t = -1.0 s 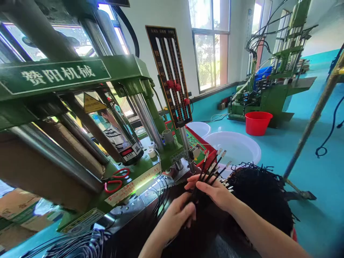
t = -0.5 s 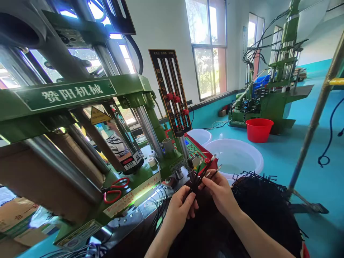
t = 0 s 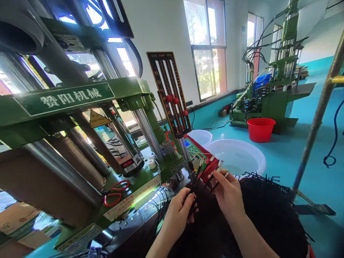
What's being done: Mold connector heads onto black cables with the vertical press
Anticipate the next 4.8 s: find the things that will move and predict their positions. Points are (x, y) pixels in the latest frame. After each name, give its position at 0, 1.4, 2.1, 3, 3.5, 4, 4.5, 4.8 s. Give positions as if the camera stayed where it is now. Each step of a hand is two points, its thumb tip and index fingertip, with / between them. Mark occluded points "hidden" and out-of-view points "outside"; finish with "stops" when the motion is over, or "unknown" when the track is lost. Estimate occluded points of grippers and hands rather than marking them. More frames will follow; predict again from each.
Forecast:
bunch of black cables with metal plugs: (197, 185) (196, 238) (171, 239) (195, 231) (188, 231) (193, 229) (191, 233) (192, 235)
metal jig bar: hidden hidden (176, 194) (194, 202) (198, 203) (194, 207) (193, 208) (192, 212)
left hand: (194, 193)/(195, 201) (200, 232)/(208, 241) (170, 224)/(178, 233) (205, 223)/(201, 229) (190, 218)/(189, 222) (201, 221)/(200, 232) (191, 215)/(191, 225) (192, 217)/(191, 226)
right hand: (213, 172)/(217, 174) (177, 214)/(166, 214) (184, 196)/(176, 194) (203, 214)/(198, 205) (206, 212)/(202, 202) (204, 218)/(200, 208) (204, 218)/(199, 209) (203, 223)/(198, 212)

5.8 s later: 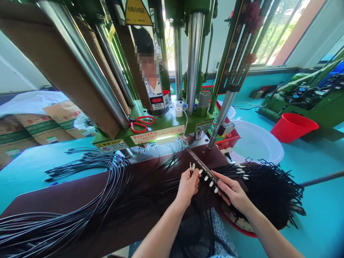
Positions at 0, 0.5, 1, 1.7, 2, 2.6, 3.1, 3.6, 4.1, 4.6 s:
bunch of black cables with metal plugs: (202, 186) (199, 188) (197, 188) (195, 188) (198, 192) (181, 180) (179, 173) stops
metal jig bar: (206, 169) (201, 170) (201, 170) (199, 172) (200, 174) (180, 165) (175, 162) stops
left hand: (199, 167)/(198, 175) (198, 170)/(198, 183) (190, 165)/(189, 172) (190, 165)/(187, 176) (190, 168)/(189, 179) (162, 170)/(161, 175) (167, 144)/(167, 143) (166, 144)/(170, 145) (165, 144)/(168, 141) (165, 145)/(167, 142)
right hand: (218, 181)/(211, 172) (218, 183)/(210, 174) (218, 183)/(210, 174) (216, 186)/(208, 176) (217, 184)/(208, 175) (199, 158)/(191, 160) (183, 158)/(183, 160) stops

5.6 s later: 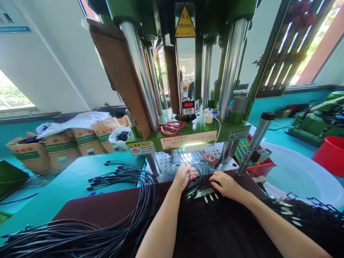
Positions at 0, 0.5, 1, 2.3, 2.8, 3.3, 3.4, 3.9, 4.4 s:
bunch of black cables with molded heads: (198, 179) (197, 176) (193, 175) (197, 173) (203, 172) (204, 197) (209, 214) (85, 184) (127, 176)
metal jig bar: hidden hidden hidden hidden hidden (190, 158) (192, 157) (202, 172) (207, 176)
left hand: (192, 164)/(191, 166) (192, 164)/(192, 165) (192, 164)/(191, 165) (193, 160)/(191, 163) (203, 163)/(208, 164) (217, 203)/(221, 214) (221, 232)/(225, 248) (100, 177)/(99, 175) (139, 179)/(142, 190)

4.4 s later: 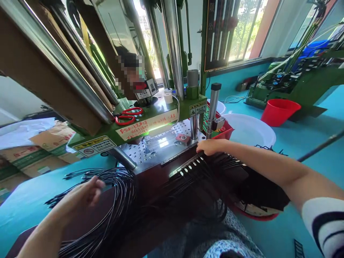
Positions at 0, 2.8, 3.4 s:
bunch of black cables with metal plugs: (193, 177) (177, 152) (178, 151)
metal jig bar: (181, 153) (169, 158) (169, 158)
left hand: (106, 178)/(114, 186) (156, 139)/(156, 139) (154, 140)/(157, 139)

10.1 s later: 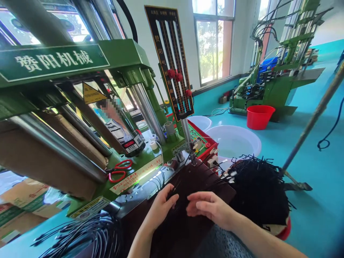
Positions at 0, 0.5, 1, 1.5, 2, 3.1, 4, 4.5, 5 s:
bunch of black cables with metal plugs: (191, 193) (203, 183) (209, 175) (217, 184) (219, 193) (205, 212) (194, 221) (175, 232) (209, 197)
left hand: (179, 194)/(176, 196) (203, 228)/(202, 230) (205, 179)/(207, 185) (207, 185)/(211, 193) (196, 189)/(197, 193) (204, 218)/(215, 225) (199, 219)/(204, 216) (164, 218)/(177, 220) (208, 196)/(215, 202)
right hand: (197, 206)/(189, 198) (199, 172)/(192, 176) (208, 168)/(197, 164) (213, 176)/(203, 177) (220, 184)/(211, 184) (193, 190)/(181, 188) (193, 187)/(196, 193) (201, 190)/(201, 191) (192, 179)/(180, 174)

